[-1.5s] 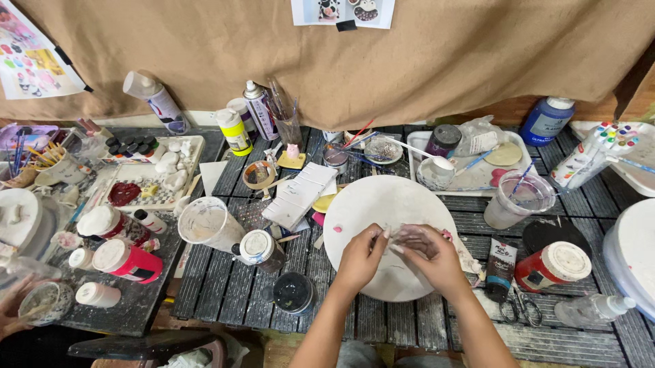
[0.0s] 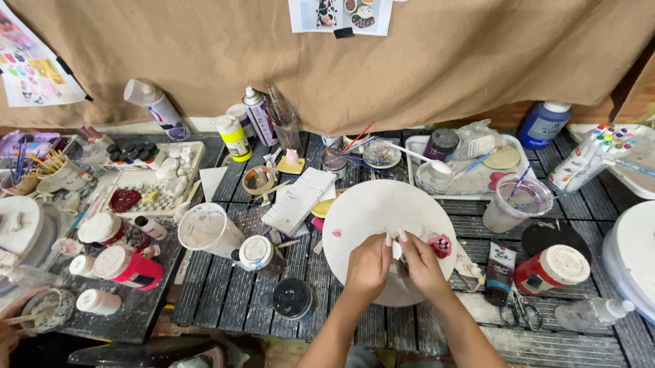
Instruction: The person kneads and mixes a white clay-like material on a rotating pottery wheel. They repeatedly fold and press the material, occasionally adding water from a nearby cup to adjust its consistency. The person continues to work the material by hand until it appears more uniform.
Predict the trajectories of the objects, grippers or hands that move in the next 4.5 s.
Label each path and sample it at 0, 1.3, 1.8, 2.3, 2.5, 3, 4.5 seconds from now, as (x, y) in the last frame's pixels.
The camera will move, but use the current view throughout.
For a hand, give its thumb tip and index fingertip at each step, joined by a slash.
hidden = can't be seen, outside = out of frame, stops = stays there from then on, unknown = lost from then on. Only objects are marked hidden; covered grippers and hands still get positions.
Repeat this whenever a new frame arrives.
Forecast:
left hand: (389, 241)/(391, 248) (377, 230)/(391, 242) (382, 240)/(388, 248) (388, 246)/(395, 252) (387, 241)/(391, 251) (385, 232)/(386, 234) (391, 237)/(392, 218)
right hand: (404, 238)/(389, 241) (387, 254)/(387, 234) (392, 255)/(391, 237) (400, 261)/(398, 245) (399, 259)/(398, 242) (408, 230)/(405, 227) (427, 228)/(428, 241)

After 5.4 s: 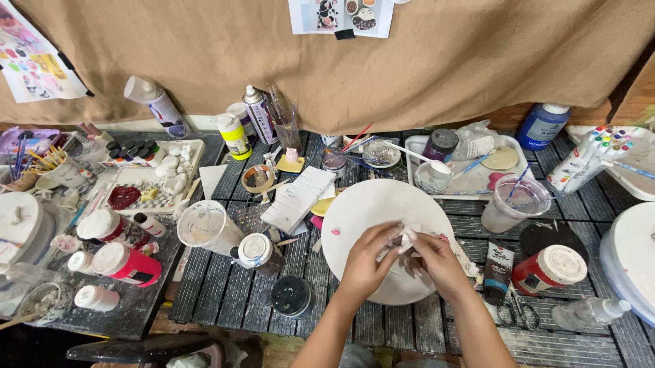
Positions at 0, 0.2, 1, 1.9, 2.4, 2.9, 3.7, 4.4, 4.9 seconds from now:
white clay: (405, 241) (405, 243) (403, 245) (388, 237) (387, 249) (387, 252) (395, 268) (401, 263) (393, 256)
small pink clay bit: (335, 232) (335, 232) (335, 232) (335, 232) hidden hidden hidden hidden (384, 260)
left hand: (402, 252)/(400, 229) (404, 252)/(403, 228) (402, 248)/(401, 237) (372, 227)/(374, 227) (356, 249)/(346, 228) (342, 244)/(336, 221) (407, 272)/(404, 247) (395, 266)/(389, 263) (384, 255)/(385, 267)
right hand: (415, 237)/(401, 246) (413, 235)/(400, 249) (409, 242)/(401, 249) (406, 242)/(405, 231) (401, 266)/(410, 236) (386, 277)/(397, 234) (414, 270)/(407, 257) (406, 274)/(420, 256) (406, 254)/(394, 262)

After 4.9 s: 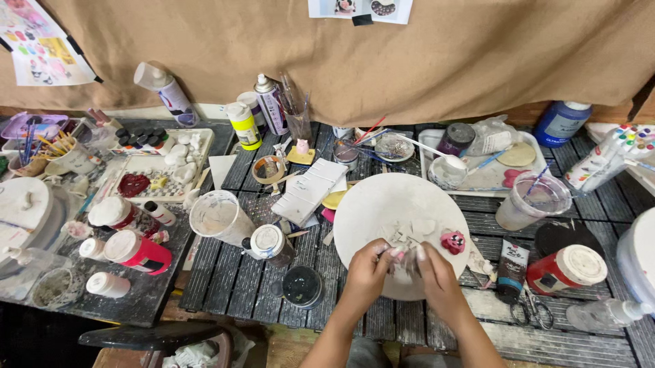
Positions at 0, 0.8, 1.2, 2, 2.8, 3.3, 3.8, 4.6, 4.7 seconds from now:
small pink clay bit: (398, 256) hidden hidden hidden hidden hidden (393, 243) hidden hidden
left hand: (396, 250)/(397, 262) (407, 251)/(406, 248) (406, 250)/(402, 256) (409, 251)/(408, 253) (399, 246)/(400, 257) (368, 234)/(367, 238) (391, 245)/(393, 247) (384, 259)/(371, 230) (392, 267)/(374, 231)
right hand: (419, 250)/(406, 257) (411, 261)/(404, 264) (415, 261)/(415, 253) (425, 252)/(409, 255) (417, 249)/(402, 254) (427, 250)/(427, 239) (404, 259)/(399, 239) (502, 252)/(501, 240) (501, 255)/(500, 241)

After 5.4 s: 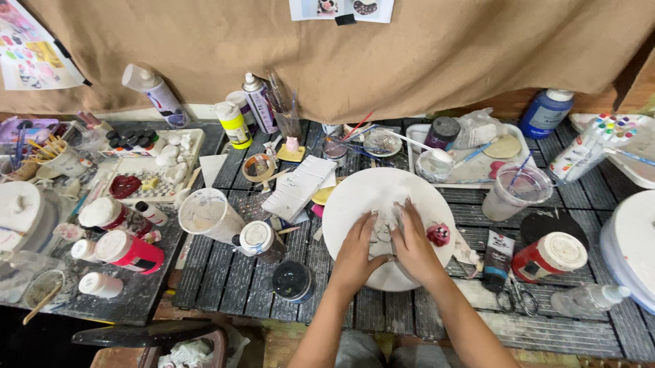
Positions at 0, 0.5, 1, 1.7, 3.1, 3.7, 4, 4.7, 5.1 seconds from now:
left hand: (391, 259)/(375, 214) (380, 256)/(360, 234) (377, 255)/(363, 239) (373, 229)/(387, 237) (372, 222)/(371, 235) (373, 248)/(364, 213) (373, 249)/(364, 217) (379, 215)/(381, 230) (373, 204)/(380, 228)
right hand: (391, 230)/(396, 204) (394, 256)/(400, 233) (386, 255)/(392, 237) (403, 226)/(392, 230) (401, 210)/(397, 218) (423, 234)/(414, 207) (418, 231)/(418, 200) (396, 217)/(395, 210) (392, 213)/(391, 215)

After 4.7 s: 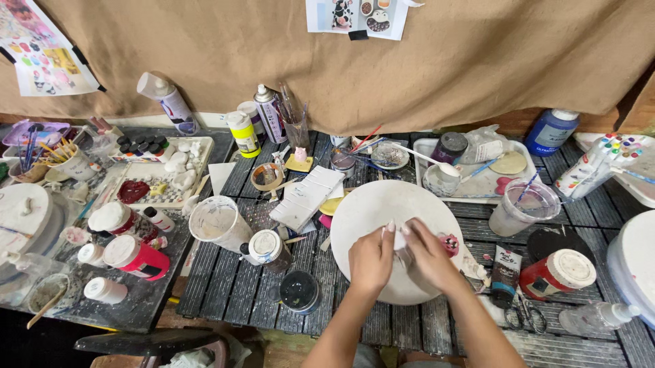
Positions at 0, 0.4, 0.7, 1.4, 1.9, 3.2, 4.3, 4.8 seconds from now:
white clay: (398, 240) (395, 241) (402, 241) (382, 233) (401, 241) (403, 239) (426, 233) (460, 223)
left hand: (389, 227)/(390, 243) (383, 217)/(389, 241) (389, 234)/(386, 222) (351, 237)/(349, 225) (393, 228)/(389, 239) (377, 222)/(373, 228) (407, 246)/(402, 243) (446, 256)/(444, 249)
right hand: (405, 230)/(404, 223) (402, 226)/(399, 228) (409, 231)/(414, 225) (390, 235)/(389, 225) (416, 230)/(413, 224) (432, 221)/(423, 227) (450, 222)/(448, 222) (477, 223)/(468, 222)

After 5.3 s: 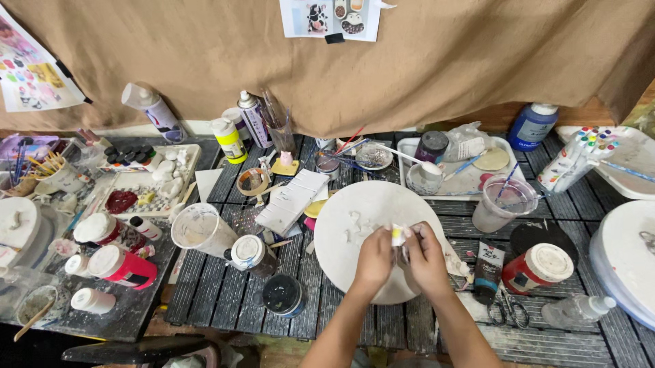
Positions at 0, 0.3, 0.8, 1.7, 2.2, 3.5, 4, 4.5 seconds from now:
white clay: (397, 237) (385, 237) (386, 240) (392, 240) (394, 242) (386, 245) (397, 245) (396, 241)
left hand: (387, 227)/(396, 241) (377, 223)/(384, 243) (377, 233)/(373, 235) (390, 241)/(386, 242) (393, 241)/(391, 249) (338, 233)/(324, 222) (396, 256)/(392, 237) (384, 249)/(377, 244)
right hand: (406, 233)/(405, 240) (397, 234)/(394, 234) (397, 234)/(393, 230) (398, 236)/(393, 243) (398, 235)/(400, 241) (423, 225)/(405, 222) (412, 229)/(396, 228) (411, 234)/(392, 230)

